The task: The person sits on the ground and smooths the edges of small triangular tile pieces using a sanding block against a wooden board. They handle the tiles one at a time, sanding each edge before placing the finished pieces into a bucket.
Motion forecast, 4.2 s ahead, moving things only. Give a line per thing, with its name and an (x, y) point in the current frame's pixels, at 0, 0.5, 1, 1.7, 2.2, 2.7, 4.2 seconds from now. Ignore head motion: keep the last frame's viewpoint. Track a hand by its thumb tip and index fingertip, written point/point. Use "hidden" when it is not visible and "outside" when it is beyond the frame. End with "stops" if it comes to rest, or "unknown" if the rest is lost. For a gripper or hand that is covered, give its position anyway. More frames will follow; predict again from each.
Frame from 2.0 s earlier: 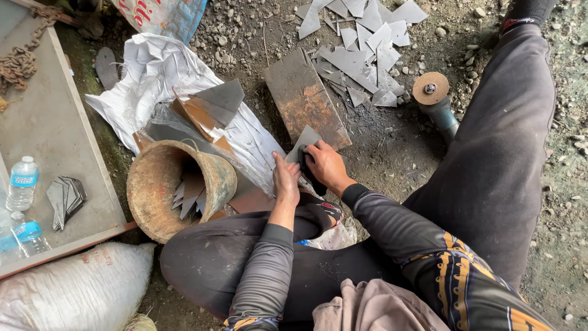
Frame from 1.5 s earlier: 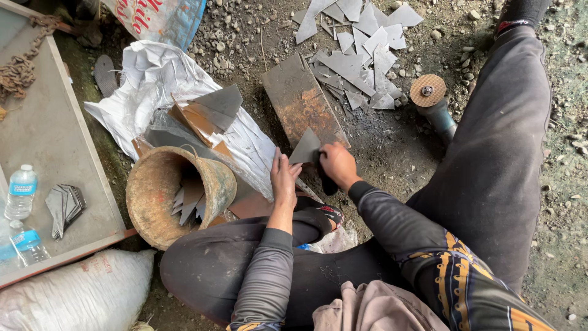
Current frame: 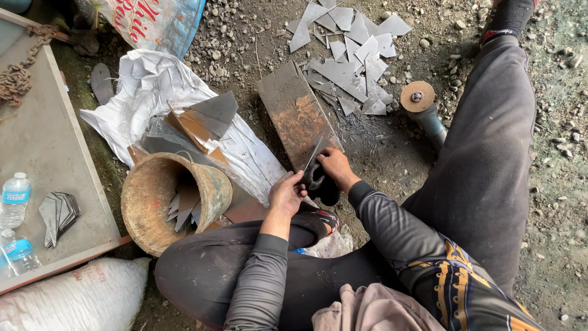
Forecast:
black cloth pad: (322, 183) (343, 148) (298, 183) (311, 170) (306, 165) (316, 167) (312, 153)
triangular gray metal piece: (314, 156) (311, 163) (309, 154) (299, 150) stops
left hand: (299, 174)/(294, 172) (292, 174)/(284, 169) (277, 167)/(287, 164) (280, 164)/(284, 161) (279, 163)/(284, 160) (278, 159)/(281, 157) (281, 156)/(284, 153)
right hand: (320, 156)/(321, 156) (347, 127)/(355, 119) (289, 173)/(284, 163) (305, 158)/(304, 152) (302, 162)/(303, 157) (314, 150)/(316, 145) (309, 135)/(311, 132)

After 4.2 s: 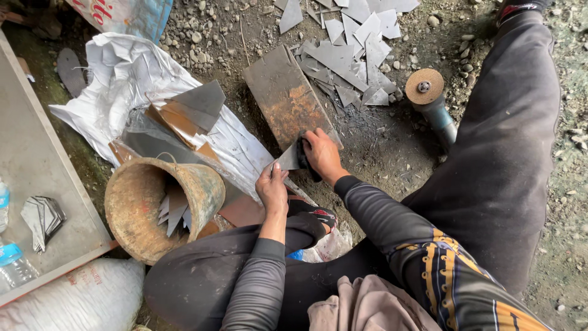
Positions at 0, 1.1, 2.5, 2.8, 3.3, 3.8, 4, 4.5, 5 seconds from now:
black cloth pad: (307, 160) (297, 183) (374, 199) (443, 171) (375, 144) (288, 139) (304, 124) (313, 131) (316, 134)
triangular gray metal piece: (292, 157) (289, 163) (151, 185) (162, 208) (168, 202) stops
stack of dull gray metal pieces: (201, 103) (201, 103) (201, 103) (201, 103) (201, 103) (201, 103) (201, 103) (195, 118) (196, 118)
left hand: (276, 163)/(278, 159) (282, 170)/(282, 166) (92, 259)/(96, 242) (130, 256)/(136, 245) (131, 236)/(116, 236) (198, 130)/(196, 134) (197, 121)/(196, 129) (192, 121)/(191, 135) (190, 119)/(189, 134)
right hand: (304, 141)/(306, 138) (293, 167)/(294, 157) (367, 177)/(372, 165) (431, 144)/(439, 127) (353, 121)/(356, 100) (266, 124)/(266, 113) (284, 112)/(285, 103) (300, 121)/(301, 114) (302, 124)/(303, 117)

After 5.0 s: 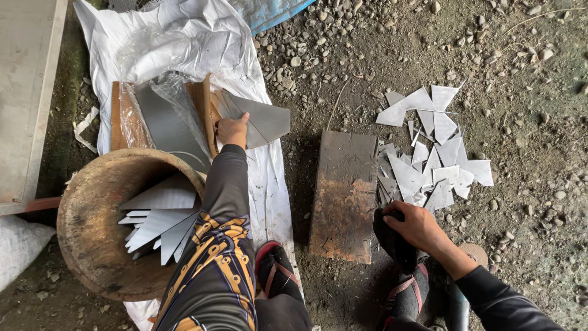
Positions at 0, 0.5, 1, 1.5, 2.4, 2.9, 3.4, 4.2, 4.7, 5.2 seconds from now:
black cloth pad: (393, 239) (395, 241) (393, 239) (392, 244) (395, 244) (398, 241) (400, 242) (383, 221) (373, 209) (357, 226)
triangular gray metal piece: hidden hidden hidden hidden hidden hidden hidden (295, 194) (346, 204) (354, 199)
stack of dull gray metal pieces: (260, 120) (261, 118) (270, 127) (271, 198) (280, 199) (275, 192) (274, 193) (292, 193) (311, 193) (311, 193)
left hand: (249, 115)/(234, 126) (249, 113)/(238, 115) (259, 118)/(235, 121) (266, 191)/(249, 183) (279, 173)/(254, 171) (268, 168)/(246, 165) (261, 171)/(244, 169) (278, 166)/(281, 165) (313, 205)/(318, 205) (312, 207)/(313, 220)
right hand: (387, 220)/(387, 212) (386, 221)/(387, 214) (386, 220)/(386, 210) (382, 226)/(381, 217) (388, 222)/(388, 214) (391, 223)/(390, 215) (393, 224)/(393, 217) (398, 208)/(398, 202) (374, 206)/(378, 192) (339, 226)/(338, 212)

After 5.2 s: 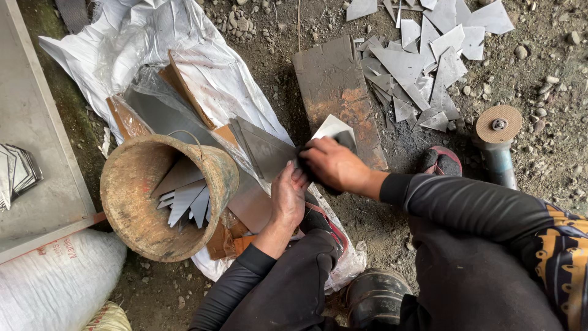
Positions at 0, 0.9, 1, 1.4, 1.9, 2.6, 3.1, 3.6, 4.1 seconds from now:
black cloth pad: (329, 162) (349, 166) (337, 179) (355, 165) (347, 140) (354, 160) (341, 153) (376, 144) (357, 137)
triangular gray metal piece: (329, 136) (324, 145) (327, 142) (324, 145) (323, 148) (324, 145) (318, 145) (331, 142) (324, 135)
left hand: (289, 158)/(296, 168) (292, 165)/(303, 164) (292, 165)/(304, 163) (292, 165)/(303, 165) (294, 165)/(303, 161) (293, 165)/(302, 160) (292, 164)/(302, 158) (313, 165)/(314, 149) (288, 146)/(300, 148)
right hand: (312, 167)/(306, 155) (342, 157)/(342, 149) (330, 170)/(330, 162) (345, 152)/(346, 145) (342, 122)/(343, 117) (350, 143)/(353, 134) (337, 140)/(341, 131) (372, 121)/(377, 115) (356, 119)/(359, 113)

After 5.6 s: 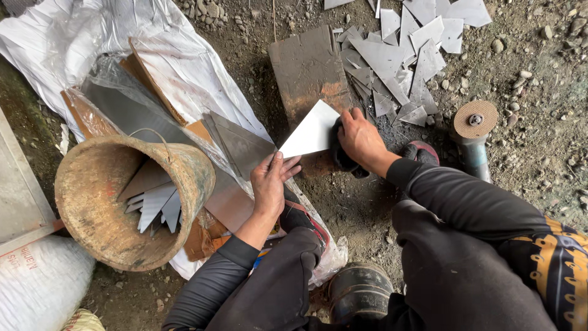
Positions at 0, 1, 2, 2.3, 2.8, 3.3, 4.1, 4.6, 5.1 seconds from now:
black cloth pad: (346, 153) (303, 174) (346, 149) (356, 179) (362, 183) (366, 181) (360, 176) (364, 175) (352, 145)
triangular gray metal piece: (311, 131) (321, 127) (313, 130) (293, 131) (107, 206) (161, 194) stops
triangular gray metal piece: hidden hidden hidden hidden hidden hidden hidden (264, 135) (315, 138)
left hand: (279, 153)/(288, 154) (266, 149)/(290, 151) (283, 152)/(293, 150) (243, 149)/(256, 147) (46, 267)/(62, 253) (249, 172)/(241, 154) (239, 129)/(224, 135) (248, 121)/(242, 131) (286, 155)/(294, 161)
right hand: (340, 127)/(345, 120) (291, 165)/(289, 156) (344, 124)/(349, 116) (347, 161)/(352, 153) (352, 164)/(357, 154) (351, 161)/(358, 150) (349, 158)/(355, 148) (345, 154)/(351, 144) (346, 122)/(348, 112)

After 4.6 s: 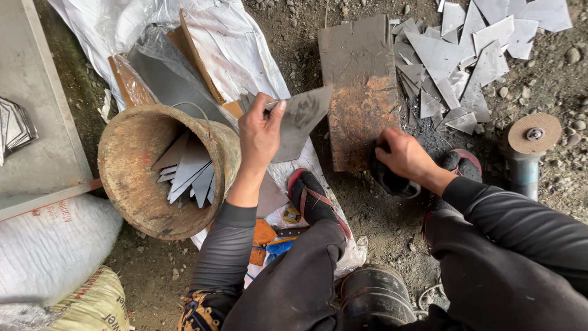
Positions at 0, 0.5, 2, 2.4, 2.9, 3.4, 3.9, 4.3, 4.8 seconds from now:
black cloth pad: (391, 175) (385, 142) (376, 160) (338, 165) (391, 163) (334, 176) (375, 144) (365, 143) (372, 169)
triangular gray metal piece: (297, 120) (348, 129) (348, 135) (353, 131) (348, 134) (355, 130) (343, 140) (337, 142) (347, 137)
left hand: (284, 102)/(275, 113) (316, 143)/(322, 150) (314, 155)/(326, 156) (309, 152)/(325, 154) (305, 149)/(320, 152) (300, 147)/(320, 148) (311, 153)/(322, 150) stops
right hand: (375, 150)/(383, 141) (382, 117)/(386, 107) (374, 135)/(381, 126) (336, 162)/(339, 152) (383, 131)/(386, 125) (326, 168)/(324, 155) (370, 114)/(370, 110) (355, 117)/(357, 111) (376, 147)/(379, 137)

